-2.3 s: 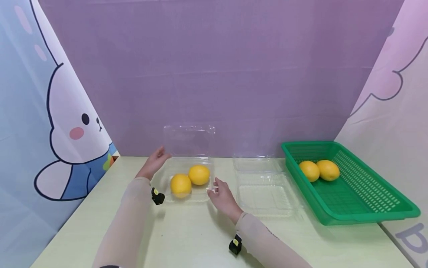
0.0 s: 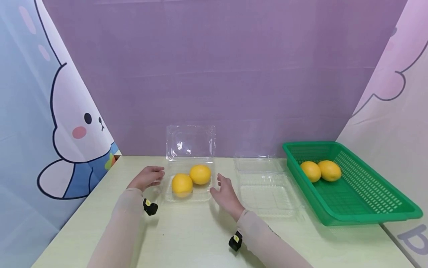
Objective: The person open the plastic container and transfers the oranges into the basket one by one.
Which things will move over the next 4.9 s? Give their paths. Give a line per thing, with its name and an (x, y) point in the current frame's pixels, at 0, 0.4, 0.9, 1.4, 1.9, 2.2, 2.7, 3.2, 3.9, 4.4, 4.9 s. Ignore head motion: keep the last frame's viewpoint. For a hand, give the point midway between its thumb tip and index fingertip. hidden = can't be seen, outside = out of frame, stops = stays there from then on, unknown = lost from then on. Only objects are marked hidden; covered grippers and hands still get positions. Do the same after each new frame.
clear plastic clamshell container: (191, 173) (191, 173) (191, 173) (191, 173) (192, 173) (193, 175) (195, 179) (197, 182) (201, 185) stops
left hand: (162, 172) (162, 172) (162, 172) (162, 172) (163, 173) (164, 175) (166, 179) (168, 182) (171, 185) stops
right hand: (213, 181) (214, 170) (216, 161) (215, 169) (214, 173) (216, 176) (220, 179) (222, 183) (226, 185) (225, 183) (215, 181)

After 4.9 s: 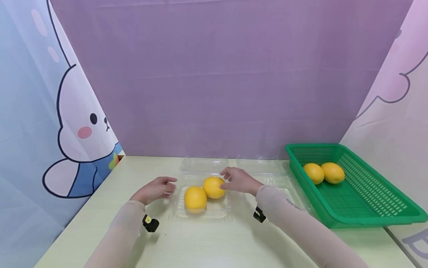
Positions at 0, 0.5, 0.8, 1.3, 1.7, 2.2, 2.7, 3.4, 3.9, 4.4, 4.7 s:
yellow-orange citrus fruit: (214, 188) (214, 188) (214, 187) (211, 189) (211, 189) (211, 187) (213, 183) (217, 177) (223, 172) (232, 169) (238, 167)
right hand: (218, 181) (210, 183) (209, 186) (206, 190) (206, 190) (208, 188) (210, 183) (213, 178) (219, 173) (228, 169) (235, 168)

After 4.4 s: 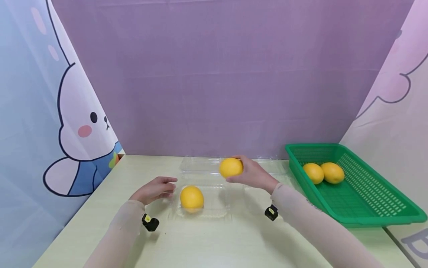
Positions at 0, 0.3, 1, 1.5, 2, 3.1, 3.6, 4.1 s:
yellow-orange citrus fruit: (231, 168) (238, 167) (258, 157) (276, 152) (294, 150) (319, 161) (324, 168) hidden
right hand: (228, 169) (234, 167) (254, 157) (274, 151) (291, 148) (320, 158) (325, 165) unknown

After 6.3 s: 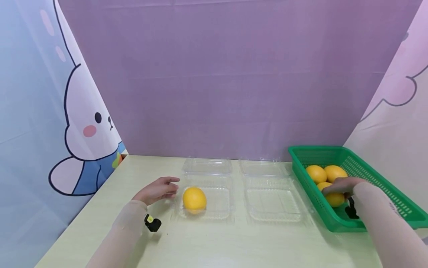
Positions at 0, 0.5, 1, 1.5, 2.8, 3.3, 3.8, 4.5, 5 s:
right hand: (327, 194) (326, 192) (325, 186) (326, 179) (306, 164) (293, 163) (279, 163) (260, 168) (248, 168)

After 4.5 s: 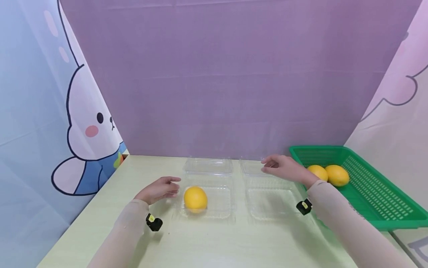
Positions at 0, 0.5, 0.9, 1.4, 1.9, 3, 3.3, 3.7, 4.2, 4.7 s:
right hand: (261, 167) (249, 168) (236, 171) (222, 175) (211, 182) (193, 192) (192, 193) (190, 196) stops

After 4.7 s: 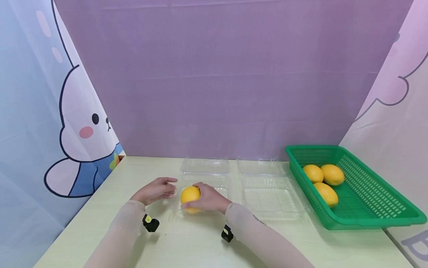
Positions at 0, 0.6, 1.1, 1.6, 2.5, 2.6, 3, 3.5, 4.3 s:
yellow-orange citrus fruit: (191, 199) (194, 194) (196, 191) (201, 188) (213, 181) (214, 180) (220, 177) (229, 171) (248, 163)
right hand: (186, 197) (189, 192) (192, 189) (196, 186) (208, 179) (209, 178) (215, 175) (224, 170) (244, 161)

